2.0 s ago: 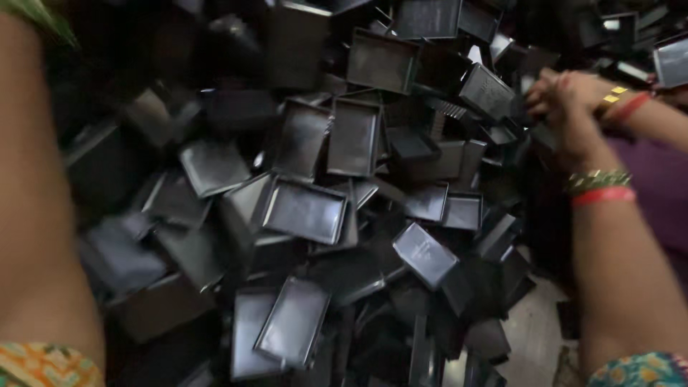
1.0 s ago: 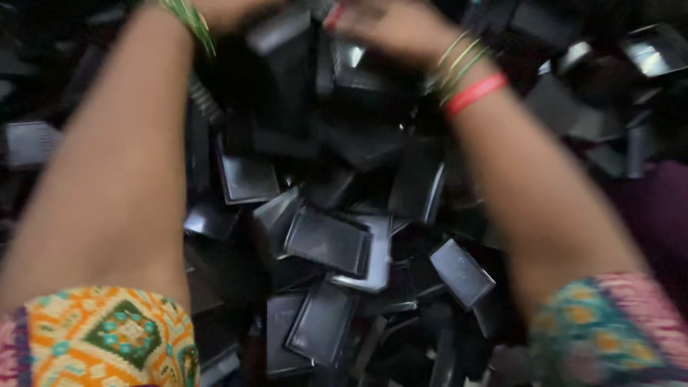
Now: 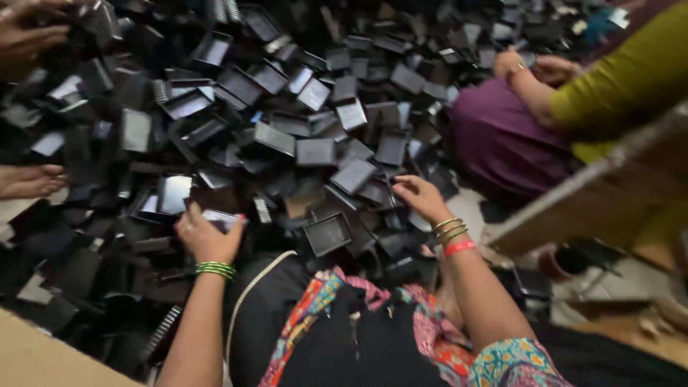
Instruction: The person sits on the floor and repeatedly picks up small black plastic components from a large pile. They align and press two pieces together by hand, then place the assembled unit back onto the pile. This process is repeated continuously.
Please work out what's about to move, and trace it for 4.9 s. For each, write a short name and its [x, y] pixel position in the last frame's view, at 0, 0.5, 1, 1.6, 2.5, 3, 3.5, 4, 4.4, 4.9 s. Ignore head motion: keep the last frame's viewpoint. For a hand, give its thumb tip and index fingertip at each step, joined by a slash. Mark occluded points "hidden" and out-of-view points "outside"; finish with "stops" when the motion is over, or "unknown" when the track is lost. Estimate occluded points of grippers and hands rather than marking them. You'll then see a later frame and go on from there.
black plastic case half: [218, 219] [174, 285] [222, 351] [332, 205] [348, 220] [353, 267] hidden hidden hidden hidden
black plastic case lid: hidden [400, 226] [431, 223] [437, 224] [361, 223] [360, 264] hidden hidden hidden hidden
black plastic case half: hidden hidden hidden hidden hidden hidden [307, 211] [348, 315] [351, 310] [248, 232]
black plastic case lid: hidden hidden hidden hidden hidden hidden hidden hidden [424, 247] [448, 215]
left hand: [246, 210]/[190, 190] [203, 271]/[177, 262] [219, 365]/[224, 310] [322, 200]/[334, 196] [349, 229]/[355, 220] [352, 258]/[352, 258] [317, 233]/[306, 194] [331, 312]/[336, 299] [336, 318]/[359, 297] [262, 247]/[258, 227]
right hand: [390, 189]/[391, 178] [398, 240]/[403, 216] [440, 215]/[442, 214] [428, 225]/[441, 217] [358, 249]/[365, 207] [363, 228]/[361, 233] outside [426, 248]/[434, 236] [420, 254]/[432, 246] [433, 219]/[444, 217]

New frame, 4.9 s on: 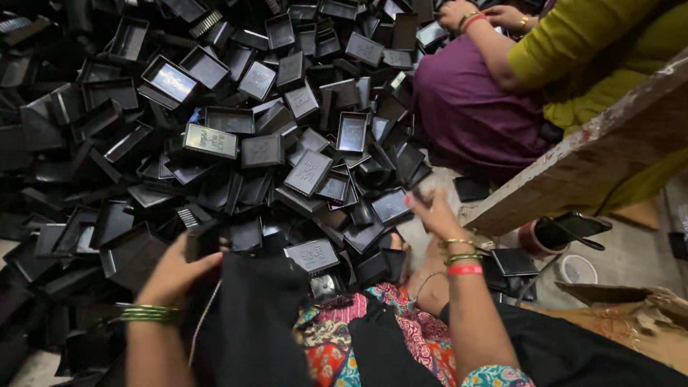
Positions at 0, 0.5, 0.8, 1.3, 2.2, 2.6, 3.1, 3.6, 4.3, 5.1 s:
black plastic case half: [204, 242] [292, 228] [287, 232] [327, 238] hidden hidden hidden hidden hidden hidden
black plastic case lid: [423, 193] [309, 219] [301, 229] [333, 232] hidden hidden hidden hidden hidden hidden
ribbed black plastic case half: hidden hidden hidden hidden [149, 275] [213, 326] [176, 285] [285, 242] [275, 263] [312, 250]
black plastic case lid: hidden hidden hidden [333, 187] [331, 191] [359, 217] [369, 197] [303, 232] [286, 255] [319, 242]
left hand: [222, 256]/[217, 234] [269, 230]/[300, 218] [264, 236]/[303, 226] [337, 251]/[328, 249] [154, 289]/[134, 292] [216, 308]/[182, 296] [207, 293]/[167, 270] [294, 256]/[288, 234] [293, 267]/[284, 249] [320, 284]/[313, 266]
right hand: [406, 200]/[419, 196] [302, 234]/[310, 196] [292, 257]/[297, 209] [341, 212]/[343, 214] [336, 205]/[341, 173] [353, 219]/[370, 203] [387, 203]/[385, 188] [298, 233]/[299, 197] [282, 258]/[273, 220] [325, 232]/[322, 219]

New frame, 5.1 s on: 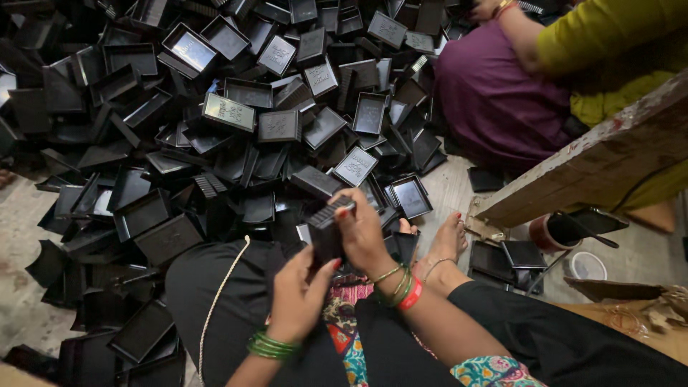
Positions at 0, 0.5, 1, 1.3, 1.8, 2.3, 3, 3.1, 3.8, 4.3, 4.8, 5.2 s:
ribbed black plastic case half: hidden [212, 195] [185, 210] [230, 267] [231, 248] [268, 221] [297, 229] [297, 228] [335, 236] hidden hidden hidden
black plastic case lid: hidden [370, 200] [370, 200] [374, 199] [350, 215] [301, 219] [309, 222] [309, 221] [341, 230] hidden hidden hidden
black plastic case half: hidden hidden hidden hidden hidden hidden hidden hidden hidden hidden [249, 213] [268, 246]
embossed black plastic case lid: [355, 167] [355, 167] [355, 167] [355, 167] [355, 167] [355, 167] [355, 167] [355, 167] [355, 167] [355, 167] [357, 165] [376, 171]
left hand: [332, 264]/[326, 246] [232, 211]/[187, 170] [216, 215]/[190, 197] [236, 267]/[217, 261] [253, 257]/[207, 244] [282, 235]/[281, 219] [308, 255]/[296, 215] [308, 255]/[297, 216] [317, 229]/[318, 226] [251, 164]/[246, 157] [237, 230]/[235, 210] [274, 267]/[252, 245]
right hand: [341, 212]/[338, 200] [453, 218]/[446, 220] [382, 188]/[395, 163] [368, 214]/[380, 184] [367, 231]/[362, 216] [303, 239]/[302, 211] [310, 238]/[304, 198] [309, 238]/[304, 198] [337, 211]/[344, 206] [487, 213]/[475, 207] [340, 169]/[359, 156] [367, 182]/[379, 161]

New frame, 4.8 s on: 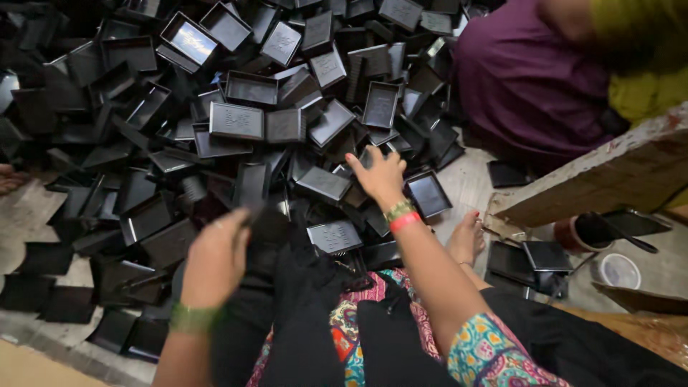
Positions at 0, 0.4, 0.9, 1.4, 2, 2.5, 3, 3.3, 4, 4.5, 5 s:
black plastic case half: [256, 215] [277, 246] [293, 205] [315, 203] [306, 213] hidden hidden hidden hidden hidden hidden
embossed black plastic case lid: [369, 159] [389, 166] [320, 214] [324, 198] [311, 209] hidden hidden hidden hidden hidden hidden
black plastic case half: hidden hidden hidden hidden hidden [247, 169] [258, 269] [260, 232] [293, 209] [307, 232] hidden
black plastic case lid: [323, 184] [323, 184] [323, 184] [323, 184] [323, 184] [323, 184] [313, 181] [343, 178] [301, 205] [311, 228] hidden
black plastic case half: hidden hidden hidden hidden hidden hidden hidden hidden hidden [271, 195] [281, 205]
left hand: [244, 232]/[241, 212] [284, 267]/[261, 245] [277, 227]/[282, 207] [325, 244]/[312, 202] [315, 218]/[300, 219] [253, 187]/[243, 176] [273, 285]/[236, 252] [271, 247]/[246, 215] [282, 215]/[306, 203] [286, 207]/[282, 219] [293, 224]/[275, 183]
right hand: [351, 162]/[371, 149] [380, 176]/[392, 154] [323, 213]/[319, 170] [322, 214]/[327, 169] [323, 226]/[319, 197] outside [311, 196]/[320, 165] [338, 179]/[336, 159] [312, 221]/[305, 188] [312, 246]/[312, 228] outside

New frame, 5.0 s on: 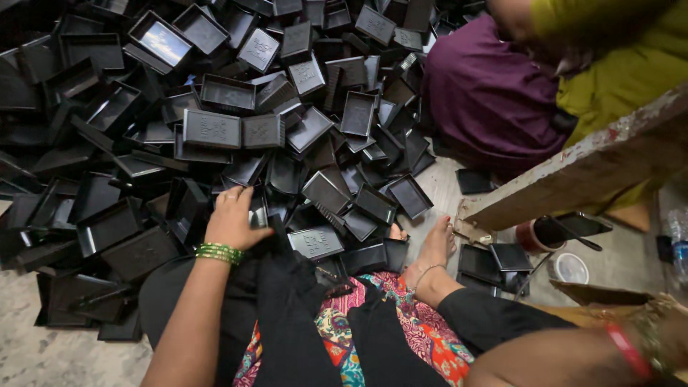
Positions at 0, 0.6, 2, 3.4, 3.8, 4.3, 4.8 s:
black plastic case half: [256, 213] [260, 337] [316, 216] [304, 235] [295, 246] [276, 241] [274, 226]
black plastic case lid: hidden hidden hidden hidden hidden [342, 197] [292, 222]
left hand: [268, 232]/[249, 190] [266, 307]/[274, 300] [299, 211]/[310, 197] [285, 215]/[294, 224] [270, 217]/[302, 222] [249, 216]/[278, 217] [246, 223]/[281, 213]
right hand: [671, 238]/[660, 208] [308, 207]/[319, 181] [327, 217]/[327, 220] [320, 235]/[328, 233] [321, 240]/[313, 233] [341, 210]/[347, 197] [289, 238]/[291, 205]

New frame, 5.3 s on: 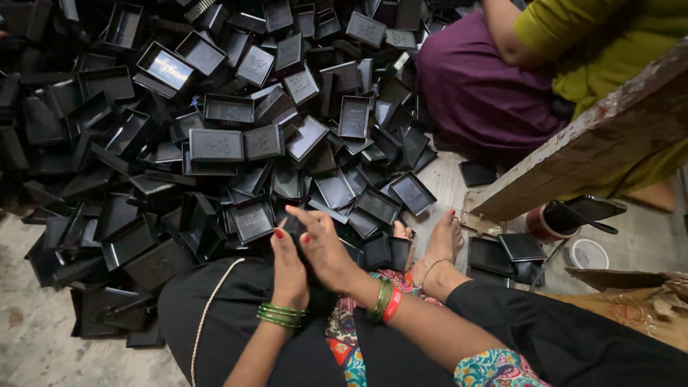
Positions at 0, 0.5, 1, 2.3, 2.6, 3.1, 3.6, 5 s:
black plastic case half: [292, 229] [355, 221] hidden hidden hidden hidden hidden hidden
black plastic case lid: [301, 225] [361, 215] hidden hidden hidden hidden hidden hidden
black plastic case tray: [253, 220] [253, 220] [258, 211] [299, 237] [295, 224] [292, 229] hidden hidden
black plastic case lid: hidden hidden hidden [314, 233] [304, 223] [298, 225] hidden hidden
black plastic case half: hidden hidden hidden hidden hidden hidden [343, 267] [337, 302]
left hand: [283, 231]/[294, 220] [338, 230]/[327, 220] [282, 217]/[244, 215] [300, 233]/[303, 215] [286, 230]/[288, 213] [276, 221]/[277, 231] [344, 288]/[331, 238] [322, 326]/[349, 300]
right hand: [304, 235]/[296, 206] [369, 182]/[365, 186] unknown

